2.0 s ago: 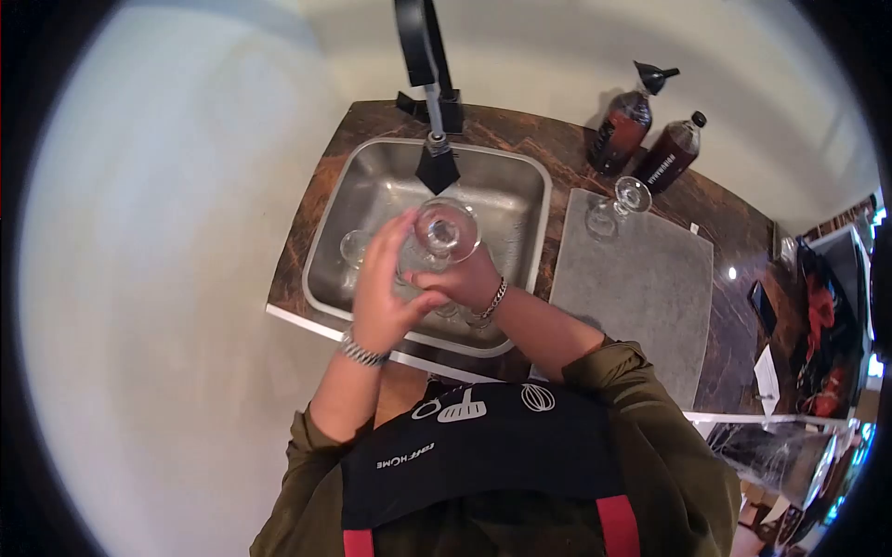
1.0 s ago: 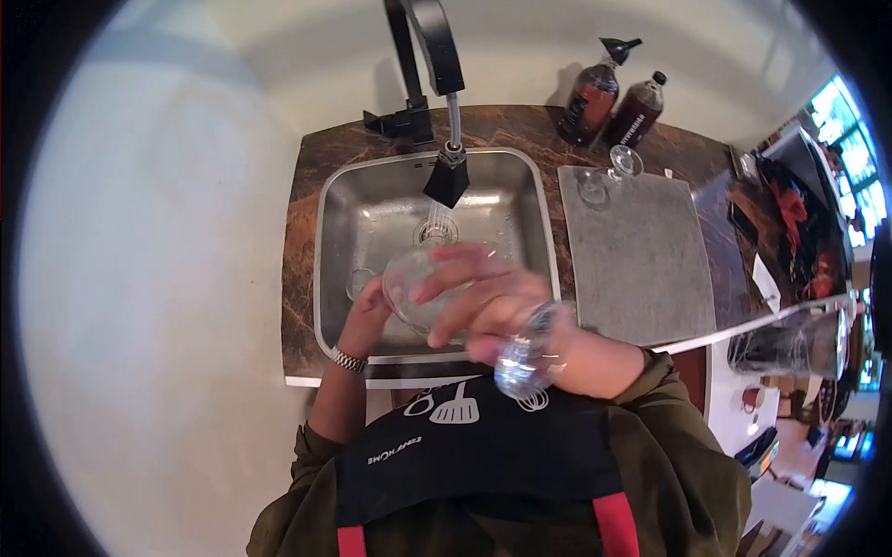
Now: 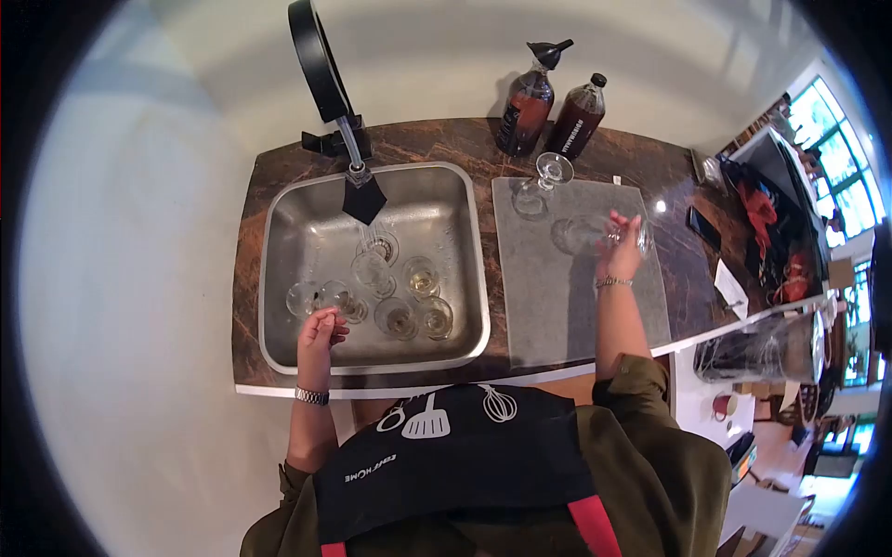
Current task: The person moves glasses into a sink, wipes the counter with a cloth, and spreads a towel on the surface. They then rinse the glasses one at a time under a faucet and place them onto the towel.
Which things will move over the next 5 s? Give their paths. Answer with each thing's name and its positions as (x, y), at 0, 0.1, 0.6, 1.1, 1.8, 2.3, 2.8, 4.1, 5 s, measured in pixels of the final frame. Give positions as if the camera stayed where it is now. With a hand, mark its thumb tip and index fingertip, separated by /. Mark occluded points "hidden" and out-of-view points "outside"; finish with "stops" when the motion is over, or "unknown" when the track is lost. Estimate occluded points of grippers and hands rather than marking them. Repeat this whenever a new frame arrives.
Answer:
clear stemmed glass: (591, 234) (596, 213) (587, 191) stops
clear stemmed glass: (305, 299) (305, 299) (305, 299) (305, 299) (311, 304) (278, 243) (340, 263) (322, 250) (323, 247)
black faucet spray head on flexible hose: (364, 199) (364, 199) (364, 199) (364, 199) (364, 199) (364, 199) (364, 199) (338, 204) (334, 210)
left hand: (326, 312)/(335, 306) (336, 318)/(343, 311) (363, 321)/(366, 312) (339, 310)/(345, 303) (316, 314)/(297, 278) (261, 235)/(263, 217) (325, 240)/(340, 250) (326, 269)/(314, 224) (325, 263)/(307, 224)
right hand: (637, 214)/(619, 215) (624, 187)/(614, 190) (583, 167)/(584, 165) (575, 233)/(596, 223) (373, 299)/(372, 287) (325, 289)/(331, 266) (336, 280)/(334, 280) (327, 177)/(341, 178) (323, 188)/(332, 186)

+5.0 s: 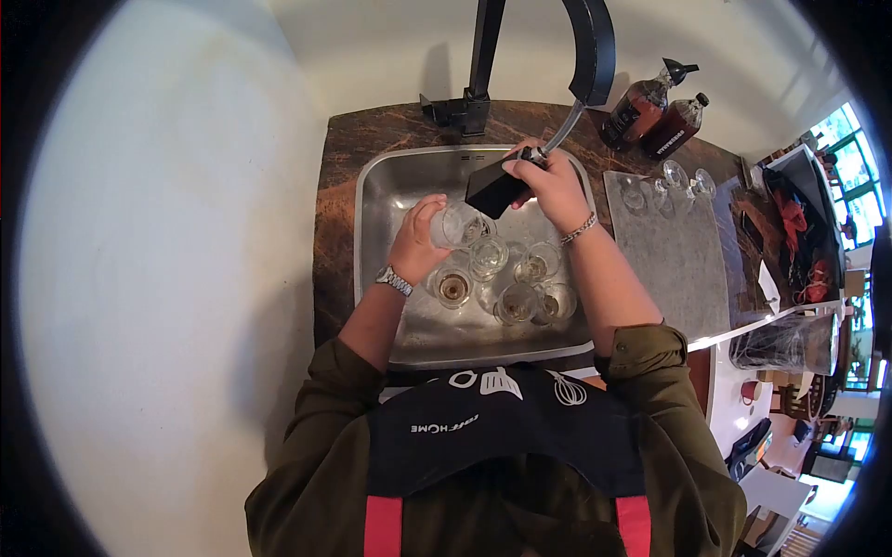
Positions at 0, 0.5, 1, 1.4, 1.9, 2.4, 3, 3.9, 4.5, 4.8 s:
clear stemmed glass: (453, 227) (453, 233) (457, 255) (483, 249) (502, 271) (487, 268) stops
black faucet spray head on flexible hose: (498, 188) (503, 189) (508, 210) (520, 216) (533, 220) (522, 206) (525, 210) (516, 210) stops
left hand: (452, 244)/(443, 200) (455, 257)/(445, 198) (447, 226)/(466, 239) (449, 222)/(487, 231) (470, 249)/(483, 247) (458, 253)/(480, 256) (500, 264)/(472, 251) (505, 294)/(459, 250) unknown
right hand: (506, 163)/(509, 162) (508, 164)/(512, 160) (516, 179)/(521, 179) (529, 185)/(530, 183) (542, 188)/(543, 187) (530, 179)/(534, 175) (533, 180)/(534, 175) (527, 172)/(528, 176) (526, 176)/(527, 178) (526, 180)/(530, 181)

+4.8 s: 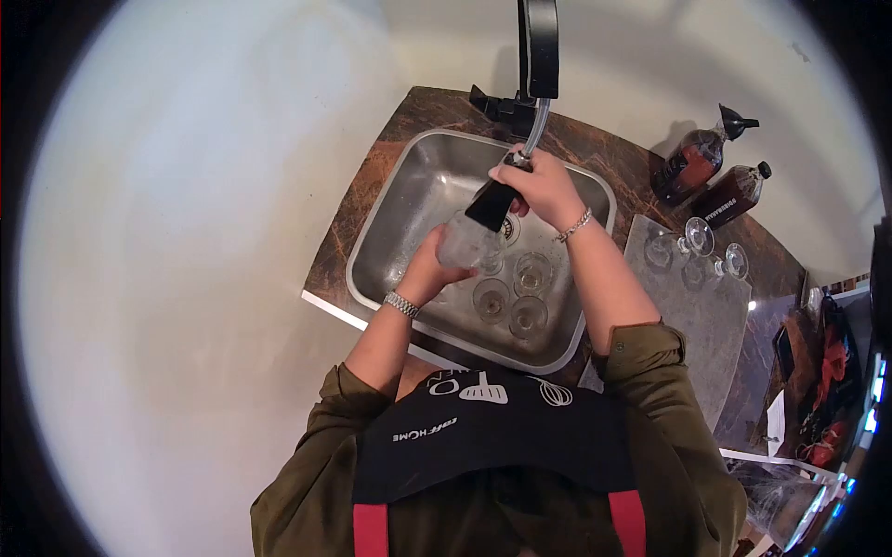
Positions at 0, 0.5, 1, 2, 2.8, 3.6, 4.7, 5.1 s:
clear stemmed glass: (464, 242) (448, 234) (445, 222) (454, 227) (452, 228) (432, 196) (572, 283) (535, 300)
black faucet spray head on flexible hose: (492, 203) (495, 213) (494, 202) (496, 205) (495, 201) (524, 178) stops
left hand: (471, 269)/(450, 219) (440, 213)/(463, 230) (430, 208)/(450, 219) (452, 224)/(459, 221) (444, 252)/(437, 199) (427, 202)/(462, 203) (504, 276)/(481, 214) (566, 285)/(559, 253)
right hand: (494, 167)/(506, 172) (499, 174)/(512, 179) (499, 172)/(508, 172) (498, 171)/(511, 174) (499, 167)/(506, 171) (542, 260)/(570, 245) (545, 332)/(588, 255) (522, 345)/(548, 276)

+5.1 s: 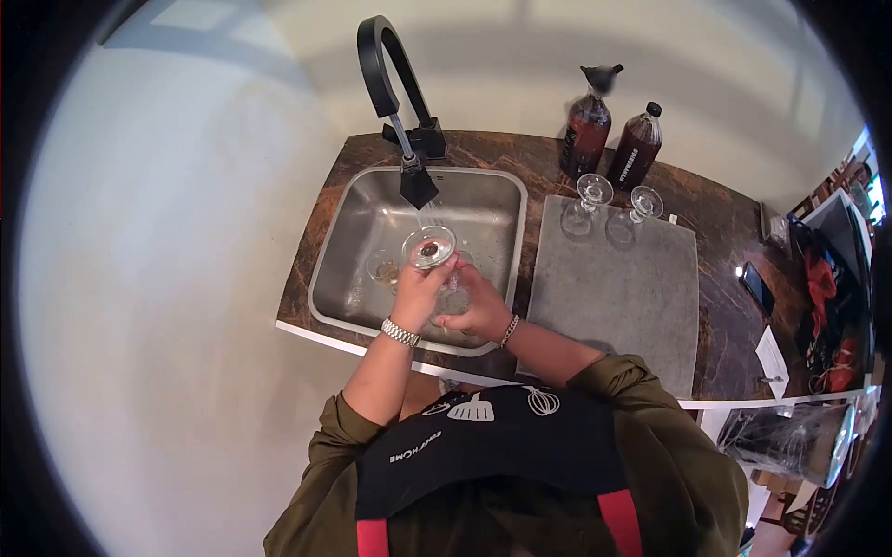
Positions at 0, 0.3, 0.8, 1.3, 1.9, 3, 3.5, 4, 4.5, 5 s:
clear stemmed glass: (440, 278) (455, 282) (468, 279) (469, 279) (682, 253) (648, 226) stops
clear stemmed glass: (466, 271) (466, 271) (466, 271) (466, 271) (466, 271) (466, 272) (497, 248) (411, 262) (370, 213) (399, 220)
black faucet spray head on flexible hose: (418, 187) (418, 187) (418, 187) (418, 187) (418, 187) (418, 187) (418, 187) (418, 187) (418, 187) (378, 178)
left hand: (451, 255)/(443, 232) (451, 273)/(451, 260) (469, 288)/(452, 257) (407, 266)/(401, 263) (392, 302)/(388, 299) (363, 267)/(364, 262) (351, 260)/(354, 253) (348, 252)/(362, 248) (340, 208)/(344, 195) (347, 219)/(355, 219)
right hand: (437, 320)/(451, 258) (443, 297)/(463, 229) (455, 266)/(455, 253) (459, 264)/(464, 263) (683, 245)/(696, 231) (458, 287)/(464, 261) (465, 252)/(493, 220) (353, 266)/(375, 220) (394, 208)/(440, 178) (376, 163)/(387, 158)

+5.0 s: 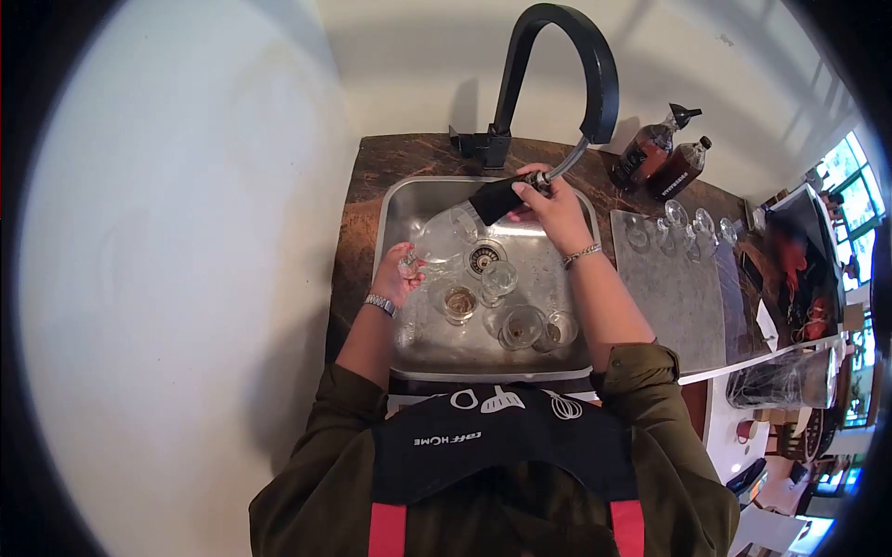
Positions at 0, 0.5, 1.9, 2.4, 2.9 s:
clear stemmed glass: (446, 238) (448, 244) (460, 250) (478, 254) (450, 226)
black faucet spray head on flexible hose: (498, 199) (494, 203) (484, 207) (481, 208) (512, 209)
left hand: (405, 244)/(409, 242) (406, 245)/(414, 241) (443, 223)/(440, 210) (460, 218)/(459, 195) (405, 217)/(412, 216)
right hand: (516, 182)/(520, 176) (510, 180)/(513, 175) (502, 190)/(507, 178) (499, 193)/(505, 179) (526, 199)/(532, 185)

